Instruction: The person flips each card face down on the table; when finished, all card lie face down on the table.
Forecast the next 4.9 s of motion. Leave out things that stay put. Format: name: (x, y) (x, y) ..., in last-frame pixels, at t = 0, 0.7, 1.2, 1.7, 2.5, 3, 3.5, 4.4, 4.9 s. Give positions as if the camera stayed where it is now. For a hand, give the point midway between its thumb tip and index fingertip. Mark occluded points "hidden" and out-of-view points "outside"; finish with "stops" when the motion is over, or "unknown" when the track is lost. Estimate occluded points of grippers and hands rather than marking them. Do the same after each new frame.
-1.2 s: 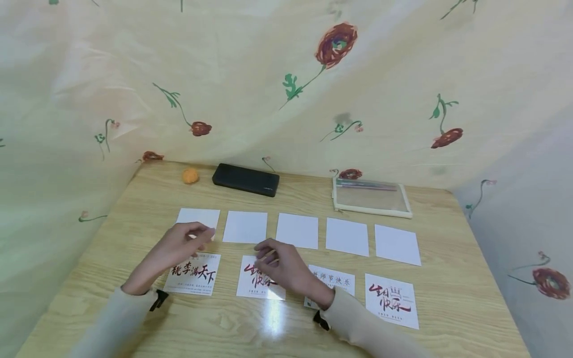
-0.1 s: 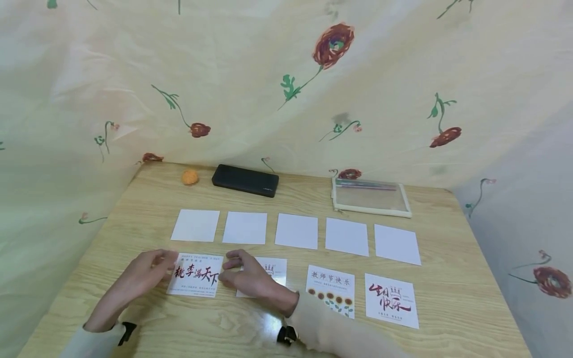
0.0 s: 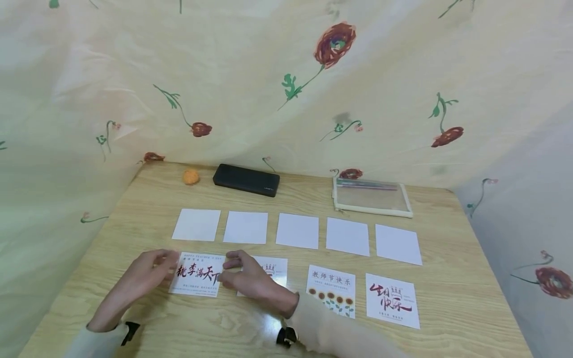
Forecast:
white greeting card with a line of red calligraphy: (198, 274) (198, 272) (198, 270) (209, 265) (206, 261) (205, 267) stops
left hand: (185, 251) (188, 253) (195, 255) (221, 254) (201, 243) (197, 256) (197, 259) (199, 253) (229, 253)
right hand: (231, 267) (233, 264) (235, 261) (229, 259) (236, 255) (240, 256) (239, 256) (244, 252) (273, 249)

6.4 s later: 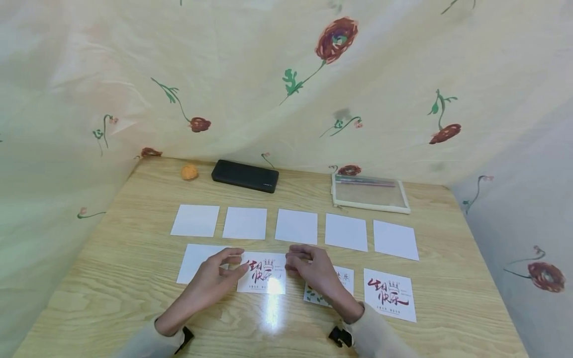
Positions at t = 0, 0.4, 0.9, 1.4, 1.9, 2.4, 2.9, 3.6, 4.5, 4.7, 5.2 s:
white birthday card with red calligraphy: (262, 272) (262, 273) (261, 272) (264, 269) (262, 261) (265, 258) (267, 261) (267, 267) stops
left hand: (256, 260) (256, 260) (263, 262) (276, 263) (270, 254) (256, 253) (258, 255) (259, 264) (281, 262) (293, 264) (313, 272)
right hand: (299, 254) (302, 251) (298, 252) (283, 261) (279, 253) (295, 252) (300, 256) (301, 259) (323, 255) (334, 259) (361, 269)

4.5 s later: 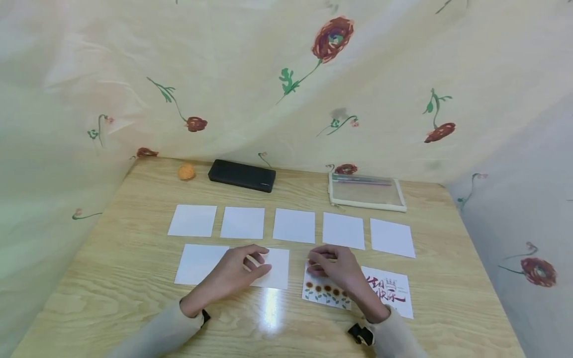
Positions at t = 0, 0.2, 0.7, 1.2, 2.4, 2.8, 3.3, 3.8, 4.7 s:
white greeting card with sunflowers: (327, 284) (327, 284) (327, 284) (328, 284) (329, 284) (327, 284) (325, 280) (322, 278) (323, 272)
left hand: (279, 260) (291, 263) (311, 271) (319, 273) (320, 275) (319, 275) (329, 275) (332, 269) (312, 260)
right hand: (320, 254) (332, 257) (358, 267) (366, 271) (366, 271) (364, 268) (351, 270) (337, 268) (353, 265)

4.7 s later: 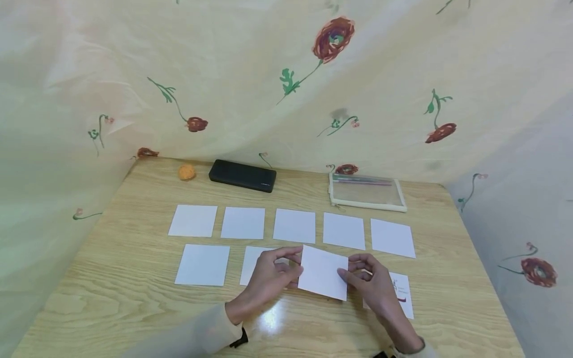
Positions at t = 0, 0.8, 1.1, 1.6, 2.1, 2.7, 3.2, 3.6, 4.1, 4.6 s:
left hand: (313, 260) (317, 268) (316, 269) (318, 270) (335, 269) (371, 277) (376, 283) (383, 286) stops
right hand: (354, 266) (355, 265) (354, 265) (356, 265) (372, 261) (414, 272) (423, 280) (418, 279) (420, 280) (429, 277)

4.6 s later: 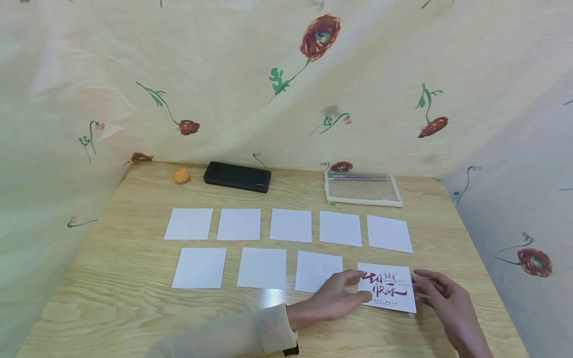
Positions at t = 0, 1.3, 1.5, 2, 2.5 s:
white birthday card with red calligraphy: (386, 287) (372, 278) (374, 276) stops
left hand: (381, 283) (381, 271) (377, 268) (366, 266) (368, 272)
right hand: (425, 272) (387, 269) (391, 269) (399, 268) (402, 266)

